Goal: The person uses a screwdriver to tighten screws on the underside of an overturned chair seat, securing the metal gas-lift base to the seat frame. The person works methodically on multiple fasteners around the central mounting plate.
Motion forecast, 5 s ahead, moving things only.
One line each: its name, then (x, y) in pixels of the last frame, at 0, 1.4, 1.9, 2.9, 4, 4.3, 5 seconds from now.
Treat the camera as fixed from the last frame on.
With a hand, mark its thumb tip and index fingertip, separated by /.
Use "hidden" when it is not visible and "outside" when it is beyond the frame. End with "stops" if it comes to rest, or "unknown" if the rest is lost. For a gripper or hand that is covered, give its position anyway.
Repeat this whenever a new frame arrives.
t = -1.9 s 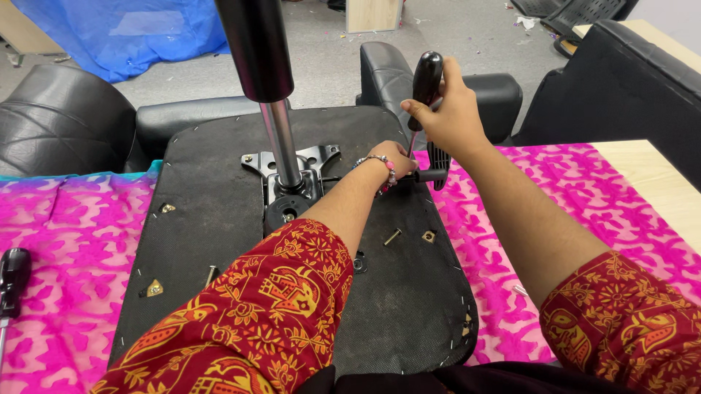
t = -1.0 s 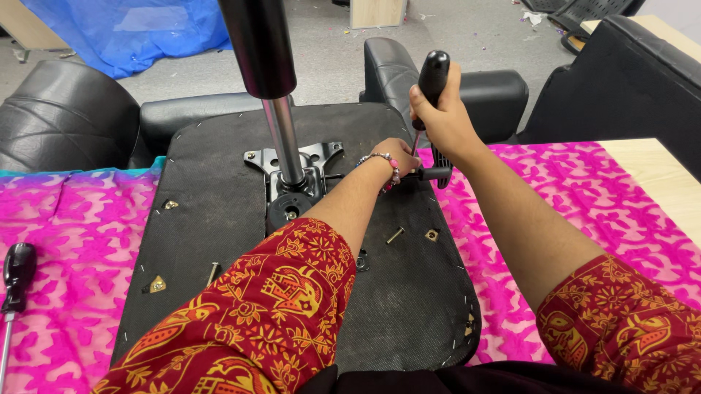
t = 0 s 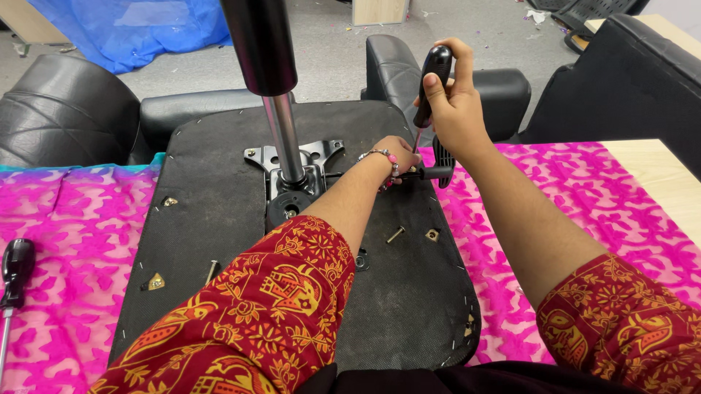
left hand: (421, 158)/(412, 157) (422, 157)/(416, 161) (422, 156)/(414, 161) (425, 157)/(415, 168) (424, 156)/(413, 171) (425, 159)/(414, 171) (417, 164)/(405, 176)
right hand: (425, 75)/(441, 45) (467, 46)/(438, 70) (451, 38)/(437, 64) (460, 51)/(450, 60) (415, 48)/(425, 60) (415, 59)/(438, 62) (419, 64)/(452, 63)

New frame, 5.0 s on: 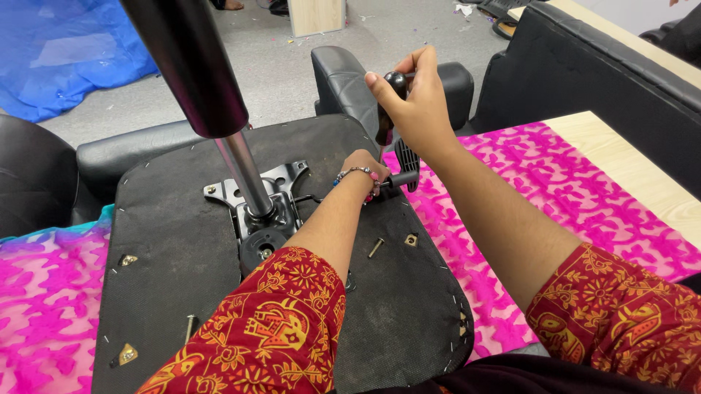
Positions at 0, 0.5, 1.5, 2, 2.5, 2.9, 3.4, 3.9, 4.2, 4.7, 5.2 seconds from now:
black-handled screwdriver: (387, 119) (387, 117) (381, 115) (393, 106) (391, 114) (387, 119) (407, 116) (444, 117) (448, 170) (415, 213) (424, 182)
left hand: (386, 170)/(376, 183) (389, 169)/(377, 182) (391, 170)/(377, 181) (390, 171)/(377, 180) (384, 170)/(379, 179) (380, 174)/(383, 176) (380, 171)/(383, 168) (381, 172)/(377, 167) stops
right hand: (372, 78)/(402, 73) (376, 71)/(381, 79) (369, 83)/(373, 77) (376, 84)/(400, 67) (370, 108)/(384, 92) (365, 134)/(381, 128) (381, 135)/(397, 132) (416, 117)/(423, 110) (419, 163)/(424, 154) (390, 204)/(391, 186) (399, 169)/(405, 151)

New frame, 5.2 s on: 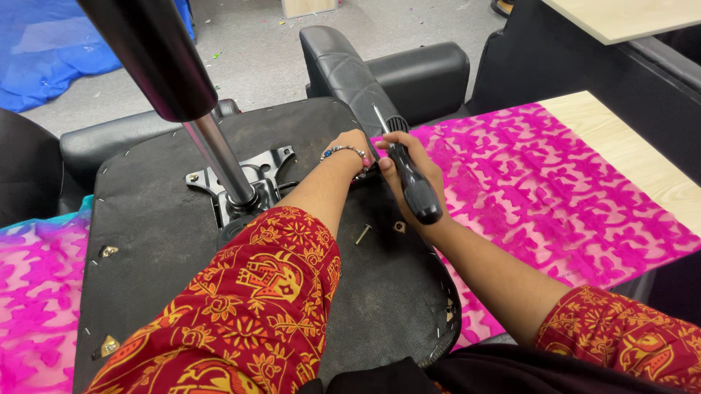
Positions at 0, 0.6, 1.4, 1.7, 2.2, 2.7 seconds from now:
black-handled screwdriver: (406, 173) (404, 92) (379, 101) (379, 97) (368, 101) (366, 99)
left hand: (370, 162)/(364, 154) (356, 151)/(352, 149) (361, 151)/(352, 153) (366, 159)/(364, 153) (365, 168)/(359, 157) (367, 171)/(361, 160)
right hand: (380, 160)/(387, 140) (374, 97)/(380, 108) (357, 115)/(371, 128) (356, 122)/(367, 124) (356, 128)/(366, 112) (349, 110)/(369, 70)

